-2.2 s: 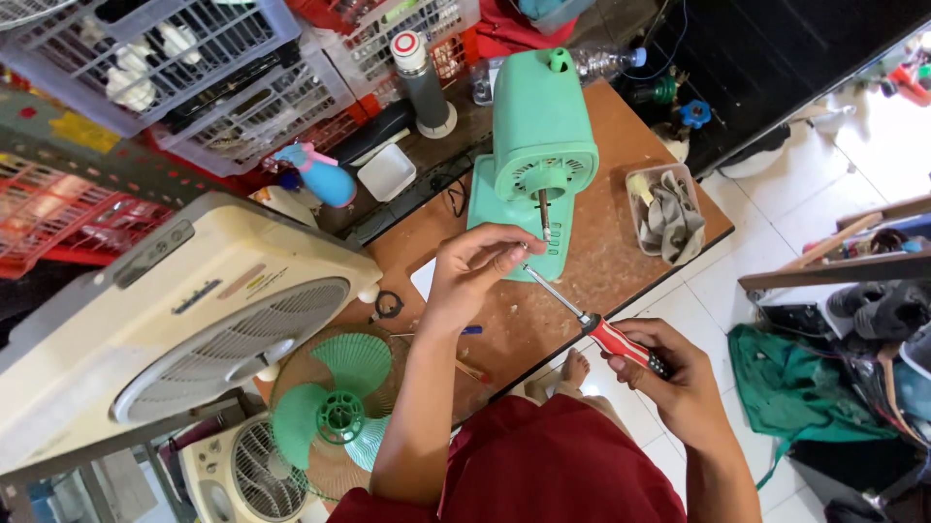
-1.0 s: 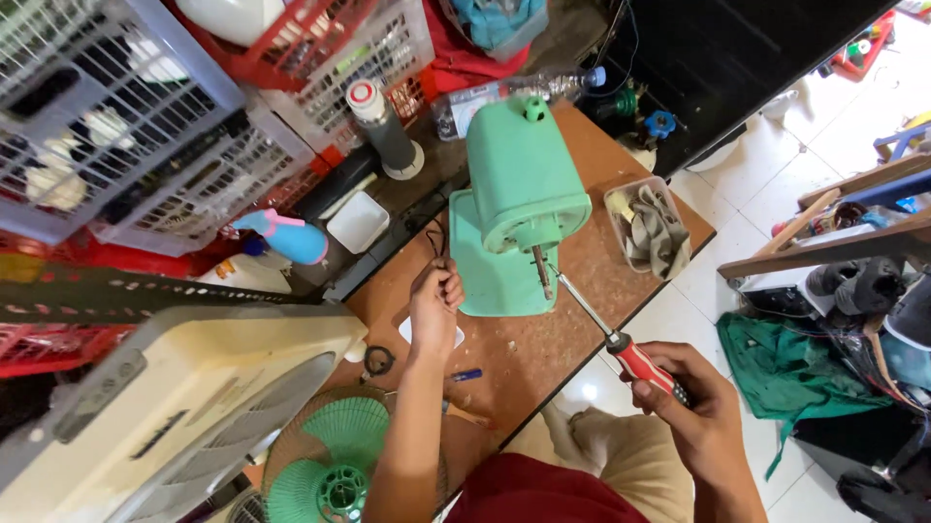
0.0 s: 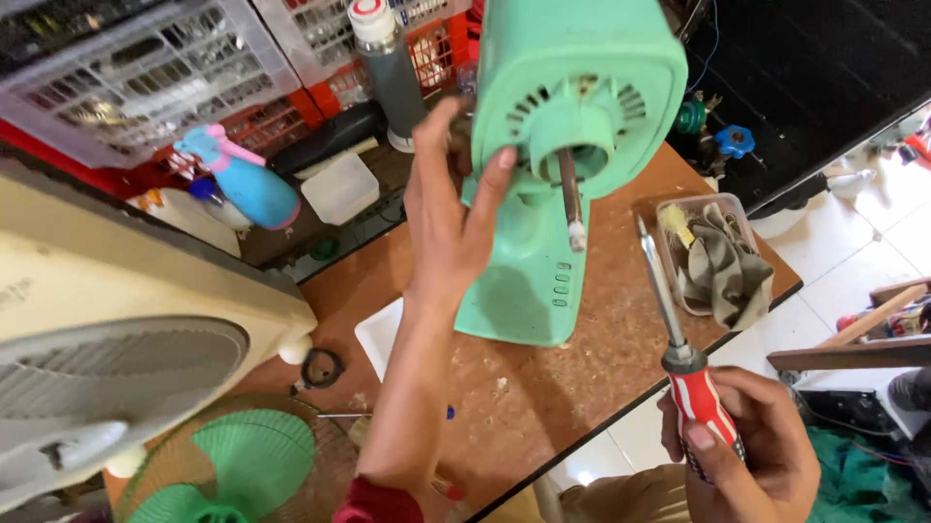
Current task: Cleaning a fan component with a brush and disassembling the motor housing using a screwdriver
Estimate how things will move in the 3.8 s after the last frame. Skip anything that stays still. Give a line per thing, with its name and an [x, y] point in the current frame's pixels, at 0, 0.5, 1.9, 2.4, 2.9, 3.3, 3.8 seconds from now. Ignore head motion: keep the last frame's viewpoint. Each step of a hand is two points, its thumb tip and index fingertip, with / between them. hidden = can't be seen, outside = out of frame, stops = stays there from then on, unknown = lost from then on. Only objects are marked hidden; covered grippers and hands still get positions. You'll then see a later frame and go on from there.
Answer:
screwdriver with stars-and-stripes handle: [692, 384] [685, 345] [677, 326] [671, 322] [677, 312] [685, 314] [696, 316]
mint green fan body with motor housing: [567, 123] [558, 166] [555, 177] [560, 175] [561, 177] [560, 176] [556, 162]
left hand: [503, 156]/[463, 110] [496, 173]/[471, 151] [495, 176]/[474, 163] [498, 178]/[473, 163] [499, 172]/[477, 167] [497, 171]/[474, 163] [491, 168]/[464, 157]
right hand: [696, 433]/[712, 380] [695, 406]/[711, 350] [685, 384]/[709, 327] [678, 377]/[699, 322] [685, 365]/[704, 319] [681, 374]/[737, 338] [660, 376]/[754, 378]

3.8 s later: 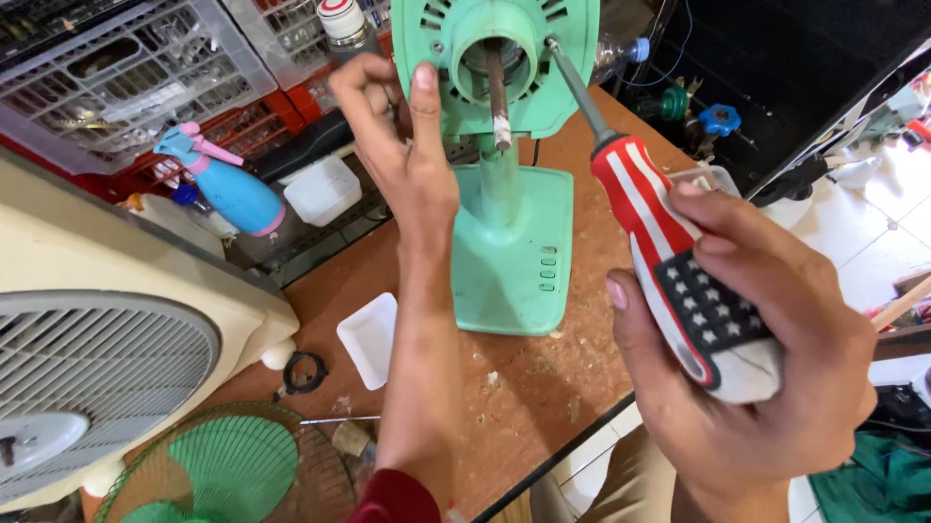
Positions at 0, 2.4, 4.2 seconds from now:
screwdriver with stars-and-stripes handle: [640, 196] [657, 218] [657, 216]
left hand: [418, 77]/[397, 80] [433, 135]/[454, 163] [435, 138]/[443, 177]
right hand: [610, 278]/[711, 255] [710, 353]/[748, 313] [673, 336]/[748, 270]

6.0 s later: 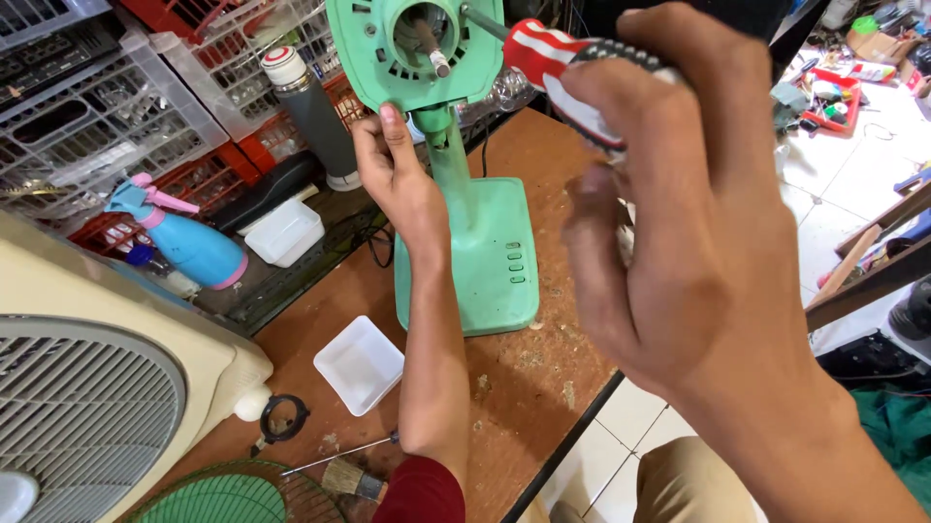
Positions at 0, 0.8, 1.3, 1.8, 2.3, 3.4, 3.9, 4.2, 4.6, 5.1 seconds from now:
screwdriver with stars-and-stripes handle: [560, 65] [560, 93] [559, 115] [557, 123] [547, 131] [568, 106] [563, 113] [570, 111] [549, 121] [556, 103]
mint green fan body with motor housing: [422, 55] [424, 77] [424, 77] [424, 77] [424, 77] [424, 71] stops
left hand: [385, 116]/[404, 146] [528, 209]/[607, 185] [545, 174]/[577, 205] [541, 169]/[594, 171] [540, 170]/[583, 152] [373, 126]/[377, 112] [378, 117]/[377, 120] [371, 117]/[375, 119] [373, 117]/[375, 111] [374, 114]/[375, 110]
right hand: [620, 157]/[579, 86] [579, 159]/[681, 139] [594, 213]/[647, 143] [586, 220]/[642, 155] [573, 238]/[634, 155] [600, 186]/[668, 161] [588, 200]/[666, 159] [607, 207]/[657, 143] [556, 208]/[637, 139] [563, 185]/[632, 100]

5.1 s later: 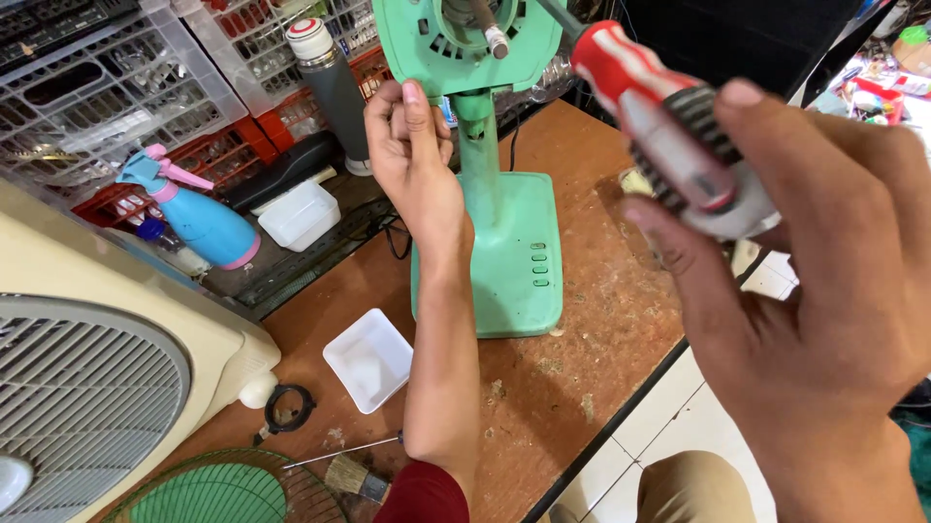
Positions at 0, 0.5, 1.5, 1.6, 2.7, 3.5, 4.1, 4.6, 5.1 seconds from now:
screwdriver with stars-and-stripes handle: [640, 90] [667, 75] [656, 82] [658, 83] [650, 95] [652, 99] [652, 79] [672, 62] [645, 84]
right hand: [634, 188]/[742, 92] [692, 159]/[788, 71] [684, 172]/[793, 91] [684, 170]/[799, 88] [668, 181]/[685, 131] [678, 205]/[730, 111] [674, 185]/[750, 79] [701, 193]/[756, 86] [666, 217]/[708, 113]

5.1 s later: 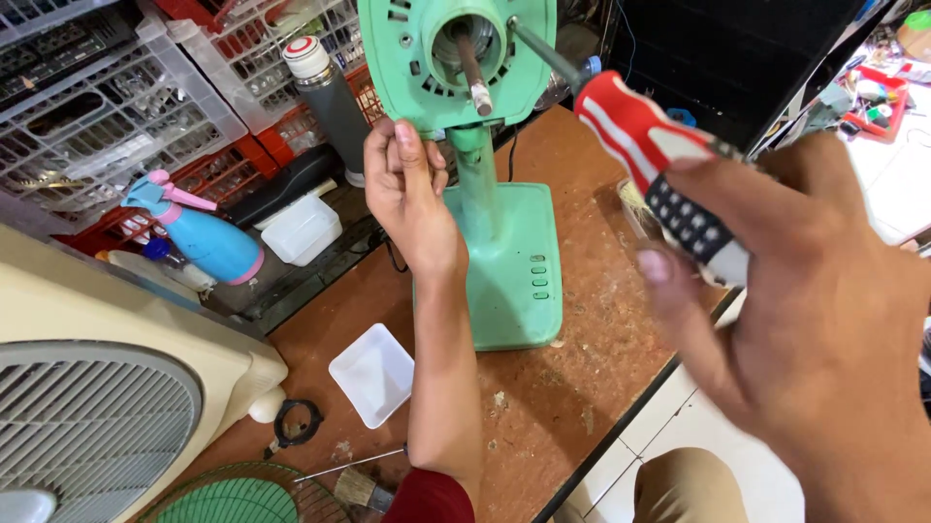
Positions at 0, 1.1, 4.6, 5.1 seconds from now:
screwdriver with stars-and-stripes handle: [637, 138] [628, 156] hidden hidden
right hand: [659, 267]/[699, 168] [647, 226]/[697, 173] unknown

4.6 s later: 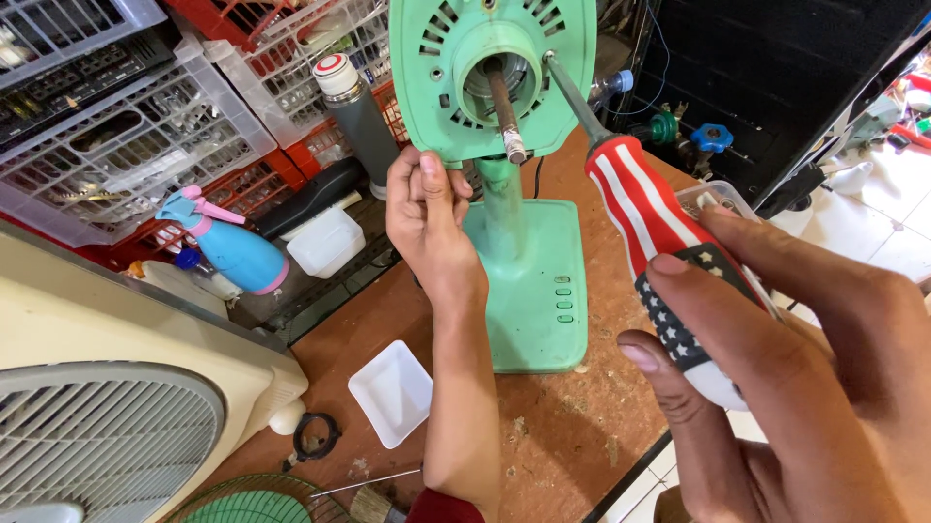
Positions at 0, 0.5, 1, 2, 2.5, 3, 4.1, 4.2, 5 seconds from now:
screwdriver with stars-and-stripes handle: hidden hidden [650, 201] [652, 206] [667, 206] [722, 324] outside outside outside
mint green fan body with motor housing: [495, 94] [489, 95] [491, 93] [490, 93] [484, 95] [489, 103] [489, 137] stops
small metal screw: hidden hidden hidden hidden hidden hidden [629, 397] [614, 396] [555, 390]
left hand: [427, 161]/[434, 157] [424, 161]/[430, 157] [425, 161]/[432, 157] [424, 162]/[431, 158] [422, 161]/[427, 159] [417, 167]/[419, 169] [617, 398]/[621, 347] [606, 403]/[610, 342] [547, 396]/[543, 328]

